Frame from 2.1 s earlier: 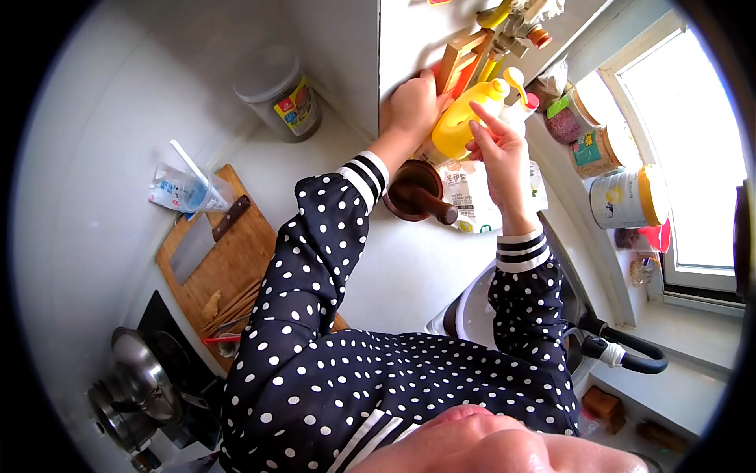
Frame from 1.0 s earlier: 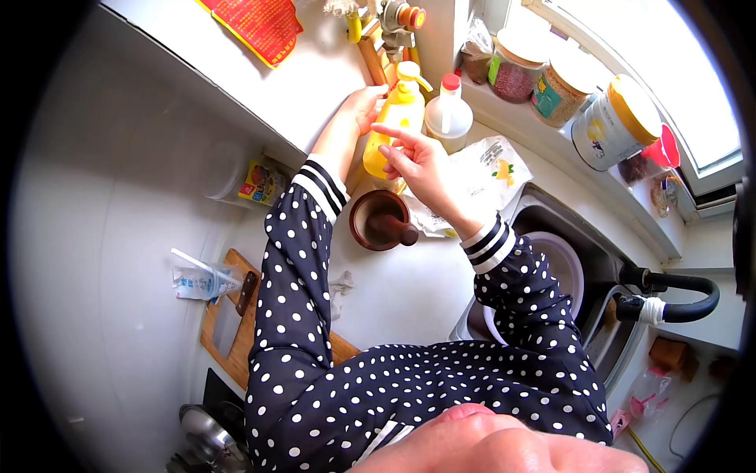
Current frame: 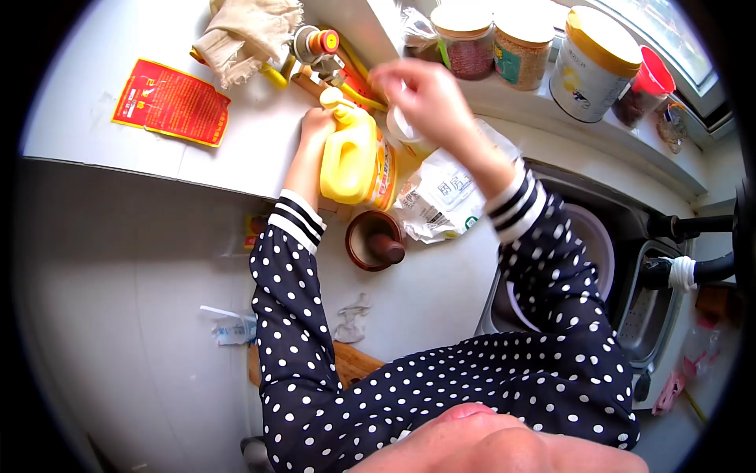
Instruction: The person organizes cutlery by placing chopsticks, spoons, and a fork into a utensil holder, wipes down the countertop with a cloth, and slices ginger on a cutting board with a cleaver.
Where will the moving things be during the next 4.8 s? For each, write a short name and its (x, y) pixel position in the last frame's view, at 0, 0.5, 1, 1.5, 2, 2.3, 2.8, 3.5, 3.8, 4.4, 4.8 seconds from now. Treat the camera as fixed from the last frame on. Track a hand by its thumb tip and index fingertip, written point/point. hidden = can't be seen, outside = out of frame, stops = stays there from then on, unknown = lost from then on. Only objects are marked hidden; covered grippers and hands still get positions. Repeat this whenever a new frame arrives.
crumpled gray-white cloth: (352, 319) (352, 319) (352, 319) (352, 319) (352, 319) (352, 319) (320, 291) (411, 343) stops
clear plastic cup with straw: (253, 320) (253, 320) (253, 320) (253, 320) (253, 320) (253, 320) (253, 320) (253, 320) (253, 320) (244, 318) (424, 305)
left hand: (341, 97)/(347, 107) (341, 100)/(343, 110) (344, 107)/(342, 113) (316, 116)/(327, 125) (388, 387)/(392, 375) (378, 429)/(380, 418) (361, 461)/(362, 454) (346, 451)/(345, 444) (344, 454)/(343, 446) (343, 452)/(343, 443) (338, 368)/(331, 354)
right hand: (383, 80)/(374, 74) (353, 59)/(349, 47) (361, 55)/(348, 47) (401, 105)/(383, 93) (426, 355)/(425, 351) (365, 360)/(352, 348) (326, 304)/(322, 291) (424, 358)/(420, 350) (316, 353)/(308, 329) (248, 348)/(227, 311) (403, 349)/(421, 294)

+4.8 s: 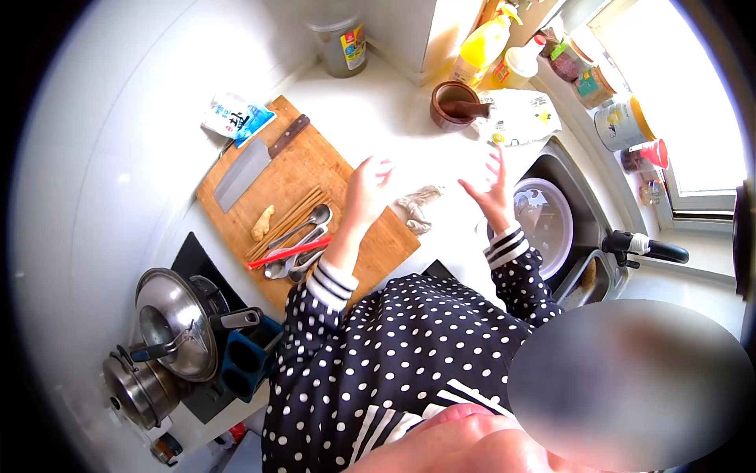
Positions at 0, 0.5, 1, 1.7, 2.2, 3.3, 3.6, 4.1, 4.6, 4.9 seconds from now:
clear plastic cup with straw: (477, 166) (486, 139) (469, 103) (469, 100) (465, 103) (503, 86) (494, 85) (488, 75) stops
brown mortar with pestle: (454, 106) (450, 105) (424, 89) stops
white pack of kitchen wipes: (517, 117) (517, 117) (517, 117) (517, 117) (517, 115) (538, 123) (532, 131) stops
left hand: (396, 169)/(391, 155) (443, 108)/(446, 113) (418, 94)/(418, 98) (417, 227)/(410, 212) (466, 121)/(443, 115) (503, 92)/(489, 91) (489, 150)/(469, 128) (458, 177)/(449, 152) (422, 272)/(417, 254) (357, 326)/(355, 319)
right hand: (459, 183)/(499, 147) (475, 154)/(509, 122) (455, 114)/(493, 91) (453, 115)/(492, 92) (499, 126)/(534, 116) (501, 121)/(519, 102) (476, 103)/(499, 91) (468, 90)/(496, 83) (477, 99)/(495, 88) (469, 169)/(477, 170)

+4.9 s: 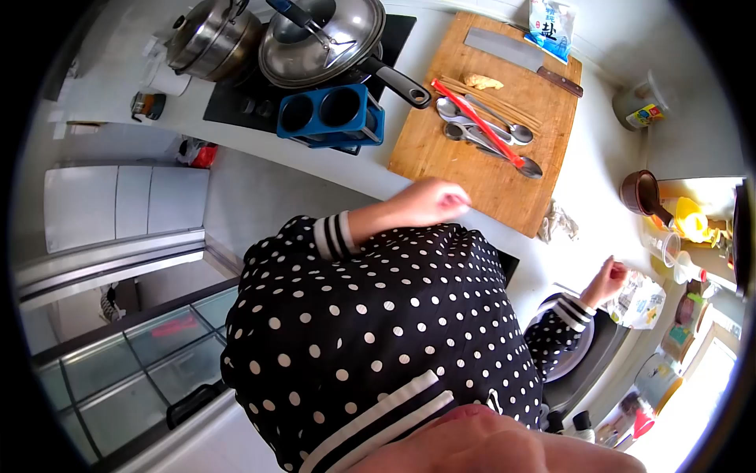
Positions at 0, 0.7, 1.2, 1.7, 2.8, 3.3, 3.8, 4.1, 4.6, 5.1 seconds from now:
blue two-cup utensil holder: (330, 116) (324, 119) (422, 200) (558, 327) (608, 384) (601, 418) (593, 433) (593, 435) (596, 430) (598, 439)
left hand: (465, 210)/(465, 206) (293, 148)/(292, 140) (358, 238)/(367, 237) (545, 327)/(550, 338) (606, 365)/(614, 364) (611, 408)/(616, 411) (606, 420)/(612, 418) (606, 420)/(611, 420) (604, 421)/(612, 417) (608, 419)/(609, 424)
right hand: (610, 256)/(611, 264) (473, 238)/(475, 233) (477, 287)/(485, 262) (550, 394)/(564, 397) (566, 427)/(571, 435) (570, 459)/(563, 472) (564, 468)/outside (563, 470)/outside (562, 469)/outside (558, 472)/outside

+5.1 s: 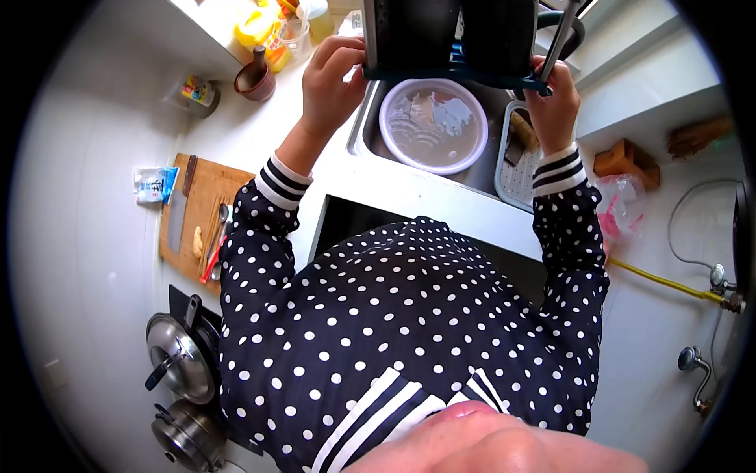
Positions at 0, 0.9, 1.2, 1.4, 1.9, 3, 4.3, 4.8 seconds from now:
brown mortar with pestle: (254, 82) (254, 82) (254, 82) (254, 82) (254, 82) (276, 70) stops
blue two-cup utensil holder: (457, 35) (296, 129) (233, 125) (226, 122) (224, 121) (231, 87) stops
left hand: (372, 57)/(366, 55) (235, 150)/(237, 147) (191, 135)/(193, 133) (188, 120)/(188, 120) (202, 127)/(203, 136) (217, 90)/(219, 92) (260, 163)/(257, 159) (259, 270)/(257, 266)
right hand: (522, 72)/(536, 64) (322, 85)/(323, 81) (244, 103)/(250, 96) (238, 117)/(245, 105) (262, 83)/(280, 77) (282, 68)/(285, 68) (270, 106)/(277, 110) (283, 237)/(280, 231)

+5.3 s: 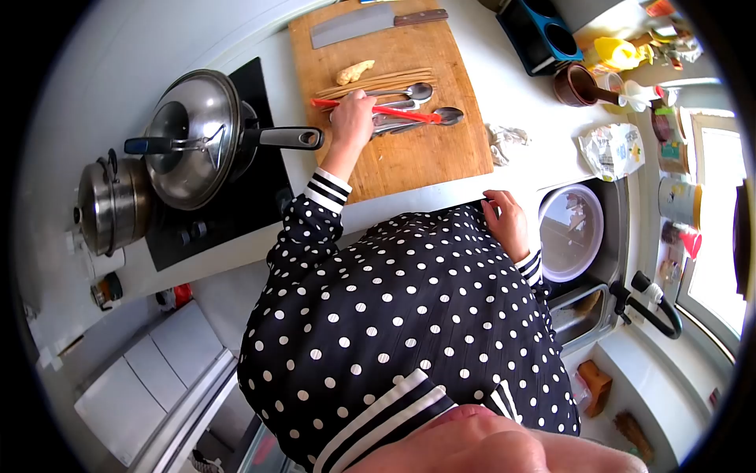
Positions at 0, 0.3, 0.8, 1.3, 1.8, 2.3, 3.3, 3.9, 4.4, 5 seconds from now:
bundle of wooden chopsticks: (380, 83) (380, 83) (380, 83) (380, 83) (360, 94) (355, 96) outside (422, 23) (424, 18) (431, 22)
pair of red chopsticks: (380, 110) (379, 110) (381, 99) (395, 123) (403, 122) (401, 127) (392, 127) stops
left hand: (371, 111)/(373, 103) (372, 110)/(373, 106) (378, 103)/(376, 100) (394, 124)/(383, 112) (401, 130)/(384, 116) (402, 138)/(386, 116) (399, 118)/(386, 103) (425, 39)/(390, 13) (445, 25)/(438, 23) (452, 36)/(441, 27)
right hand: (486, 204)/(488, 196) (498, 209)/(500, 203) (469, 194)/(469, 186) (387, 79)/(379, 68) (388, 93)/(373, 72) (388, 95)/(378, 79) (400, 8)/(403, 8) (399, 48)/(401, 37) (407, 50)/(408, 18) (413, 50)/(412, 29)

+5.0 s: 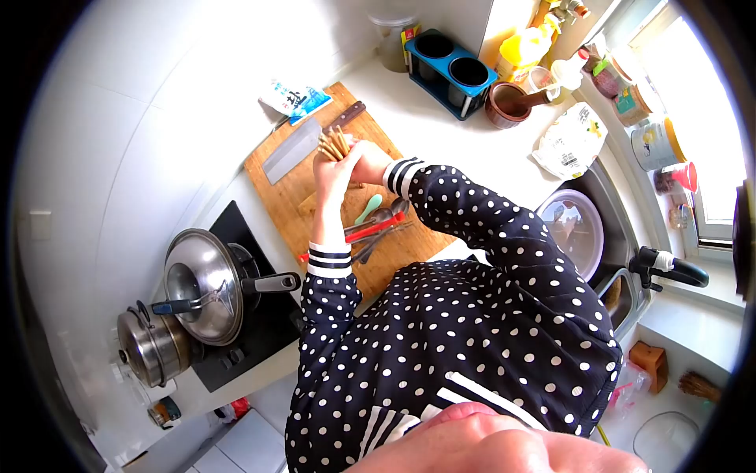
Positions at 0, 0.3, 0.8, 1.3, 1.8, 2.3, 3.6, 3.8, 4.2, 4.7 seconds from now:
bundle of wooden chopsticks: (335, 148) (386, 119) (419, 102) (478, 50) (457, 75) stops
pair of red chopsticks: (359, 234) (359, 234) (359, 234) (359, 234) (359, 234) (350, 234) (423, 32) (423, 41) stops
white spoon and steel spoon bunch: (317, 253) (317, 253) (317, 253) (317, 253) (317, 253) (317, 253) (317, 253) (317, 253) (316, 249) (312, 229)
left hand: (361, 145)/(351, 139) (339, 154)/(328, 147) (397, 169)/(375, 145) (356, 234)/(344, 221) (352, 287)/(345, 280) (332, 245)/(331, 240) (347, 289)/(339, 280) (343, 290)/(338, 284) (340, 290)/(337, 286) (330, 248)/(334, 244)
right hand: (339, 170)/(330, 151) (371, 115)/(370, 123) (406, 103)/(406, 103) (471, 45)/(481, 48) (476, 103)/(486, 96) (365, 227)/(365, 223) (399, 66)/(408, 57) (351, 206)/(348, 202) (346, 240)/(344, 229) (337, 225)/(347, 226)

